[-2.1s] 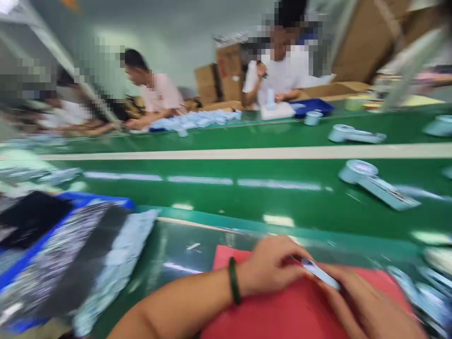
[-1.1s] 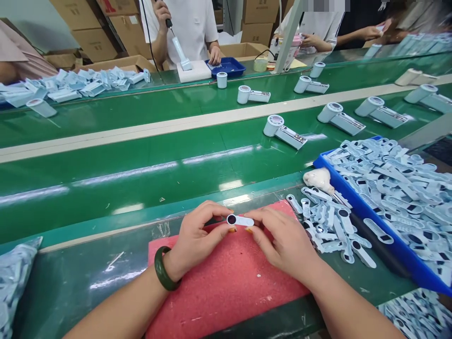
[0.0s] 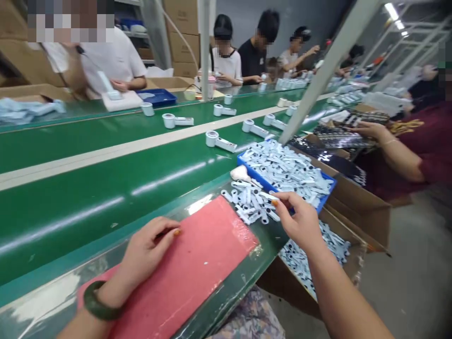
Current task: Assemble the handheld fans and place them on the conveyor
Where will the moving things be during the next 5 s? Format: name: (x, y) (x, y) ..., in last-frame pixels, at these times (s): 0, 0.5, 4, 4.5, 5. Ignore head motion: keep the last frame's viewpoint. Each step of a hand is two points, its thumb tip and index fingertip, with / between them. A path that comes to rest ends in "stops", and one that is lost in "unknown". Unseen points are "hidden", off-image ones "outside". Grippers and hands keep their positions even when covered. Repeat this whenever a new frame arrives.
light blue cover plate with black dot: (269, 197) (262, 182) hidden hidden hidden
handful of light blue cover plates: hidden hidden (362, 248) (362, 222) (279, 190)
right hand: (275, 202)/(272, 198) (271, 194)/(263, 188) (367, 239)/(357, 233) (362, 218)/(358, 215) (288, 177)/(282, 174)

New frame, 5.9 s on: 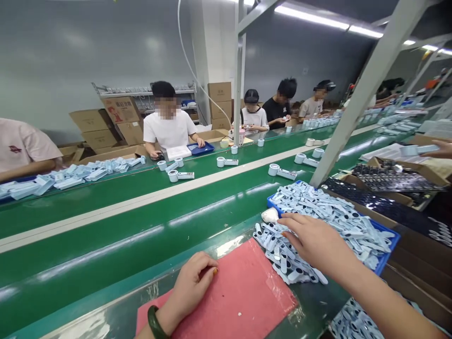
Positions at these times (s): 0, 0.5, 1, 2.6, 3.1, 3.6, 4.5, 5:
light blue handheld fan: (227, 162) (227, 162) (227, 162) (253, 245) (296, 254) stops
light blue handheld fan: (181, 176) (181, 176) (181, 176) (214, 298) hidden hidden hidden hidden
dark sheet of round stickers: (388, 215) (388, 215) (388, 215) (388, 215) (388, 215) (369, 191) (377, 186) (376, 188)
left hand: (213, 267)/(217, 271) (222, 285)/(228, 278) (199, 233)/(210, 219) (202, 286)/(214, 293) unknown
right hand: (282, 233)/(274, 225) (272, 322)/(258, 306) (255, 182)/(248, 176) (264, 268)/(266, 258) (376, 225)/(364, 219) (427, 215)/(405, 219) (418, 211)/(414, 214) (416, 216)/(414, 216)

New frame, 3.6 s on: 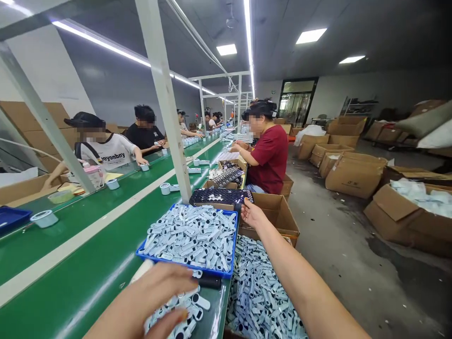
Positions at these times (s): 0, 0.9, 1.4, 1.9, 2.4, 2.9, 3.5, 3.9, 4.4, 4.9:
dark sheet of round stickers: (222, 197) (221, 194) (221, 195) (224, 194) (223, 194) (225, 192) (204, 224) stops
right hand: (245, 200)/(241, 207) (239, 202)/(241, 203) stops

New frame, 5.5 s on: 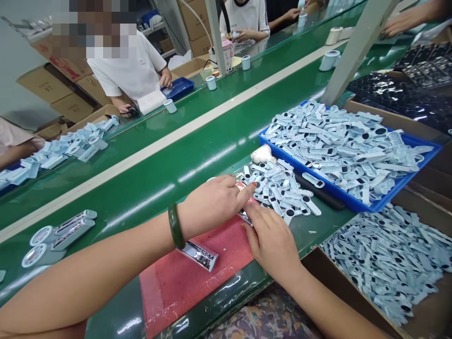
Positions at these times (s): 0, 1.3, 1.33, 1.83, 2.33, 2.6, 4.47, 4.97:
light blue handheld fan: (244, 214) (232, 206) (232, 206) (232, 206) (232, 206) (224, 204) hidden hidden
light blue handheld fan: (196, 252) (190, 253) (191, 253) (192, 253) (186, 253) (185, 250) hidden (249, 94)
left hand: (240, 198)/(252, 188) (173, 250)/(177, 252) (174, 250)/(177, 252) (178, 255)/(184, 248) (171, 282)/(180, 268) (178, 261)/(194, 244) unknown
right hand: (248, 223)/(244, 205) (203, 273)/(201, 250) (203, 273)/(201, 250) (204, 272)/(202, 250) (216, 268)/(214, 239) (224, 243)/(224, 220) unknown

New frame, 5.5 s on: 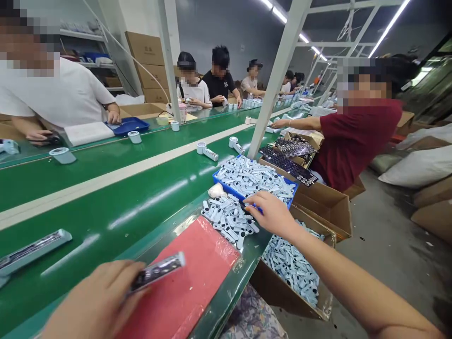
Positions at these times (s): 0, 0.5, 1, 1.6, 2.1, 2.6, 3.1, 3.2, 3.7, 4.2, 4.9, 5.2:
light blue handheld fan: (145, 277) (183, 275) (186, 277) (186, 277) (186, 277) (186, 277) (184, 282) (183, 280) (187, 287) (189, 295) (190, 232) (177, 169)
light blue cover plate with black dot: hidden hidden (195, 246) (185, 251) (200, 265) (191, 269) (189, 275) (189, 274) (192, 287) (195, 292) hidden hidden
left hand: (142, 289)/(144, 270) (177, 285)/(181, 272) (193, 250)/(196, 243) (181, 259)/(185, 253) (200, 271)/(201, 264) (167, 288)/(169, 265) (183, 282)/(184, 277) (182, 282)/(184, 277) (184, 293)/(185, 287) (187, 310)/(192, 292) (174, 237)/(180, 230) (171, 169)/(174, 171)
right hand: (247, 206)/(244, 202) (224, 208)/(223, 204) (197, 257)/(196, 246) (220, 248)/(215, 249) (214, 273)/(206, 246) (199, 270)/(196, 266) (198, 275)/(193, 272) (197, 274)/(192, 271) (199, 285)/(194, 275) (200, 299)/(186, 284) (244, 250)/(248, 245) (237, 246)/(243, 241)

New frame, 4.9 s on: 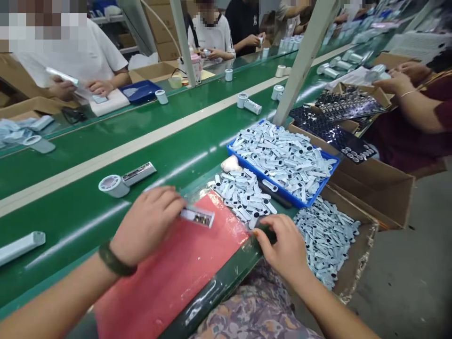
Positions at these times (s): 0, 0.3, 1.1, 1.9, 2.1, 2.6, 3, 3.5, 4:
light blue handheld fan: (189, 214) (181, 139) (187, 145) stops
light blue handheld fan: hidden hidden (142, 191) (131, 298) (134, 293) (157, 295) (169, 299) (173, 294) (165, 155)
light blue cover plate with black dot: hidden hidden (231, 233) (187, 253) (189, 254) (186, 269) (192, 271) (190, 275) hidden
left hand: (180, 212)/(186, 205) (179, 139)/(184, 141) (142, 196)/(142, 189) (184, 265)/(187, 252) (184, 259)/(187, 252) (185, 273)/(187, 263) (186, 282)/(191, 268) (183, 274)/(190, 261) (161, 151)/(168, 152)
right hand: (254, 232)/(259, 228) (247, 226)/(254, 222) (238, 240)/(236, 232) (195, 257)/(196, 253) (196, 257)/(196, 253) (195, 266)/(191, 251) (196, 274)/(189, 257) (197, 280)/(190, 256) (239, 205)/(244, 196)

